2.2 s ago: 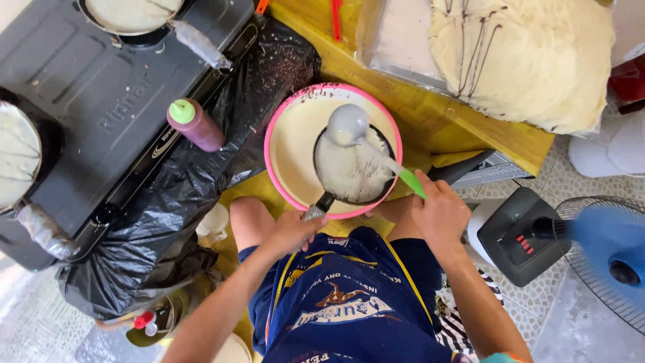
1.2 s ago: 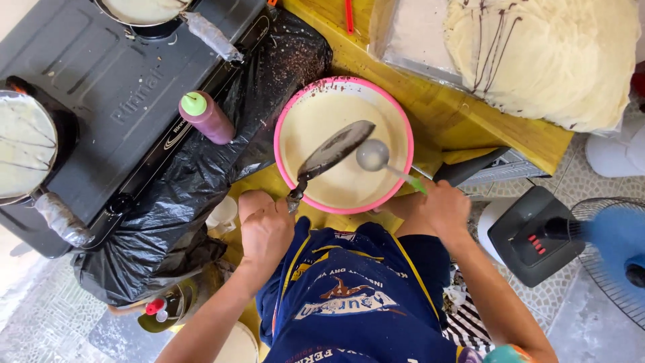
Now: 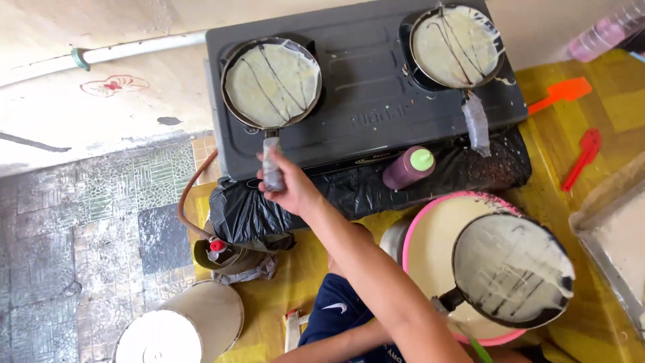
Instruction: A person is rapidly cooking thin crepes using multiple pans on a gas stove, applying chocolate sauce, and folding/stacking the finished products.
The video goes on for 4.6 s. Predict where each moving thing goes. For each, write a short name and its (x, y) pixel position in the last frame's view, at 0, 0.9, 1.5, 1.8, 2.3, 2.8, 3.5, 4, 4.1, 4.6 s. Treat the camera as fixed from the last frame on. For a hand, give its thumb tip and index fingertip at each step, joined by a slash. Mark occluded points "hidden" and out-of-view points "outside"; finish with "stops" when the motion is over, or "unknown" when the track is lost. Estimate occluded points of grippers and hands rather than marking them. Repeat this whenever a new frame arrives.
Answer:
black crepe pan with wrapped handle: (510, 271) (264, 85) stops
black crepe pan with wrapped handle: (272, 86) (548, 228) outside outside (539, 153) (281, 181) (455, 289) (464, 289) (456, 278) (217, 184)
chocolate sauce squeeze bottle with green cap: (408, 168) (408, 168) (408, 168) (408, 168) (408, 168) (410, 170) (508, 300) (522, 347) (550, 335) (396, 165)
left hand: (404, 260)/(396, 265) (259, 145)/(272, 153) unknown
right hand: (270, 150)/(259, 156) (577, 343)/(534, 308) outside outside (539, 261)/(513, 260) (396, 186)/(446, 165) (491, 327)/(511, 302) (509, 358)/(533, 338) (516, 319)/(550, 304) (377, 178)/(410, 154)

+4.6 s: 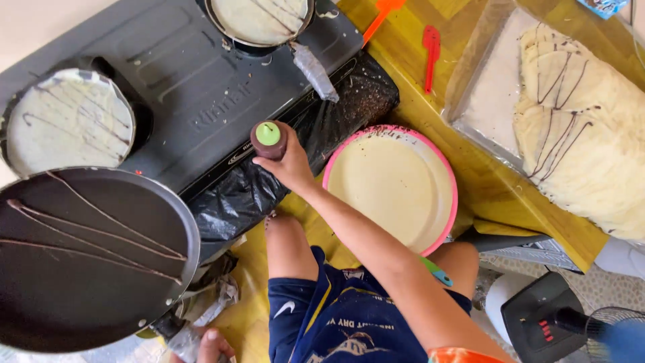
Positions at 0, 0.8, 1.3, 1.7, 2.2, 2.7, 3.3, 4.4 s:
black crepe pan with wrapped handle: (89, 259) (358, 212) (378, 196) (368, 185) (379, 178) (419, 218) (432, 223) (423, 229)
ladle with green handle: (434, 269) (439, 224) (437, 226) (431, 205) (441, 205) (437, 217) (464, 218) (450, 222)
left hand: (215, 327)/(220, 342) (325, 272)/(306, 283) (338, 238)/(317, 248) (339, 232)/(327, 248) (363, 251)/(358, 260) (379, 243)/(367, 257) (379, 278)/(365, 284) (372, 274)/(356, 283)
right hand: (257, 164)/(277, 124) (466, 247)/(464, 244) (493, 270)/(487, 248) (478, 255)/(475, 232) (497, 262)/(491, 239) (475, 268)/(480, 247) (492, 273)/(502, 256) (469, 273)/(481, 255)

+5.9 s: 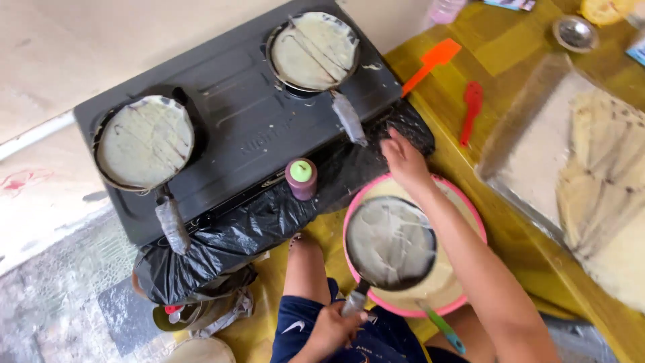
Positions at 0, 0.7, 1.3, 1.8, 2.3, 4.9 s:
black crepe pan with wrapped handle: (390, 244) (366, 86) (309, 57) stops
black crepe pan with wrapped handle: (313, 52) (411, 21) (461, 107) (566, 160) (638, 153) (307, 140)
left hand: (367, 312)/(354, 318) (371, 164)/(367, 176) (337, 104)/(336, 120) (332, 143)/(355, 171) (359, 254)/(368, 258) (336, 259)/(333, 255)
right hand: (384, 144)/(383, 139) (438, 112)/(413, 111) (492, 198)/(483, 221) (538, 258)/(534, 252) (623, 240)/outside (483, 196)/(479, 198)

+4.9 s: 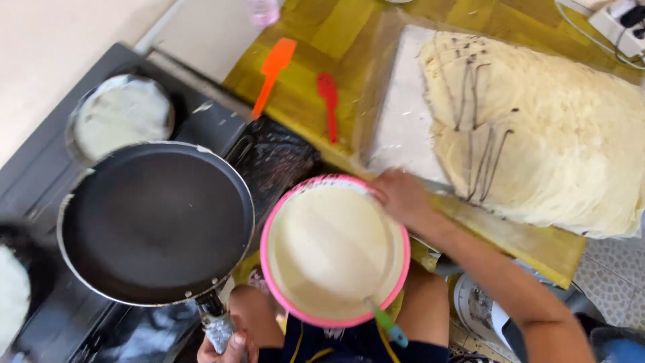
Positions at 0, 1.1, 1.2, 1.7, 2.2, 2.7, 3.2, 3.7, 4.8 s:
black crepe pan with wrapped handle: (157, 224) (316, 301) (328, 304) (306, 299) outside (255, 288) (280, 264) (296, 268) (313, 270)
ladle with green handle: (383, 319) (383, 319) (383, 319) (383, 319) (383, 319) (373, 315) (404, 271) (353, 291) (336, 300)
chocolate sauce squeeze bottle with green cap: hidden (357, 312) (363, 284) (368, 304) (163, 265) (166, 270) stops
left hand: (240, 331)/(242, 323) outside outside outside outside outside (268, 344)/(250, 353) (279, 326)/(276, 347) (297, 331)/(301, 352)
right hand: (368, 190)/(371, 189) (350, 343)/(358, 302) (364, 307)/(367, 269) (363, 329)/(376, 298) (156, 292)/(164, 248) (372, 331)/(384, 324) (446, 299)/(444, 291) (411, 340)/(397, 316) (399, 356)/(378, 334)

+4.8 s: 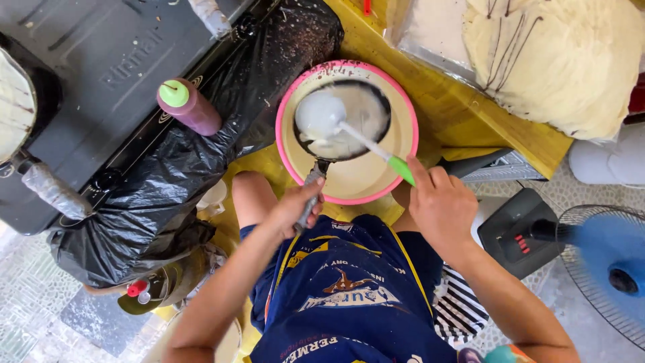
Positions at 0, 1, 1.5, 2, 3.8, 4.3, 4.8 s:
black crepe pan with wrapped handle: (15, 109) (15, 109) (15, 109) (15, 109) (323, 82) outside outside
black crepe pan with wrapped handle: (343, 121) (377, 121) (323, 122) (347, 138) outside outside outside
ladle with green handle: (367, 142) (395, 126) (407, 154) (385, 186) hidden (392, 200) (392, 200)
left hand: (321, 177)/(322, 199) (358, 213)/(349, 218) (302, 186)/(278, 192) (286, 181)/(282, 197) (30, 179)/(70, 181) unknown
right hand: (425, 182)/(410, 161) (443, 180)/(438, 151) (445, 193)/(443, 172) (398, 204)/(400, 204) (389, 170)/(362, 153) (521, 71)/(555, 32) (529, 38)/(556, 1)

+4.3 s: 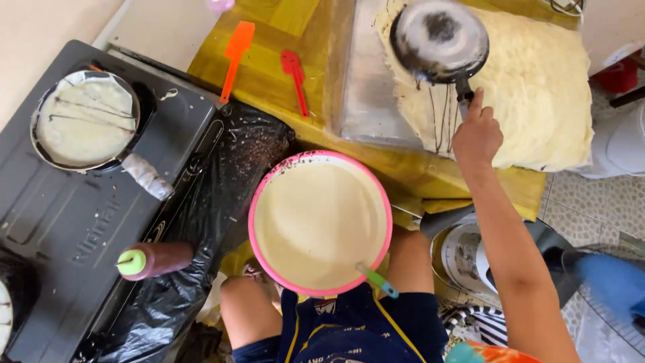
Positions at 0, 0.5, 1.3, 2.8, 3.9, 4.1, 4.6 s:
black crepe pan with wrapped handle: (439, 42) (423, 22) outside (232, 254) (280, 251) (282, 245) (288, 231)
ladle with green handle: (374, 277) (374, 277) (374, 277) (374, 277) (365, 248) (379, 236) (342, 261)
chocolate sauce squeeze bottle with green cap: (155, 259) (155, 259) (155, 259) (305, 219) (158, 252) stops
right hand: (461, 130)/(479, 93) (456, 104)/(466, 72) (164, 282)/(170, 218) (291, 240)/(304, 190) (386, 250)/(386, 252) (418, 243)/(416, 242) (402, 274)/(392, 253)

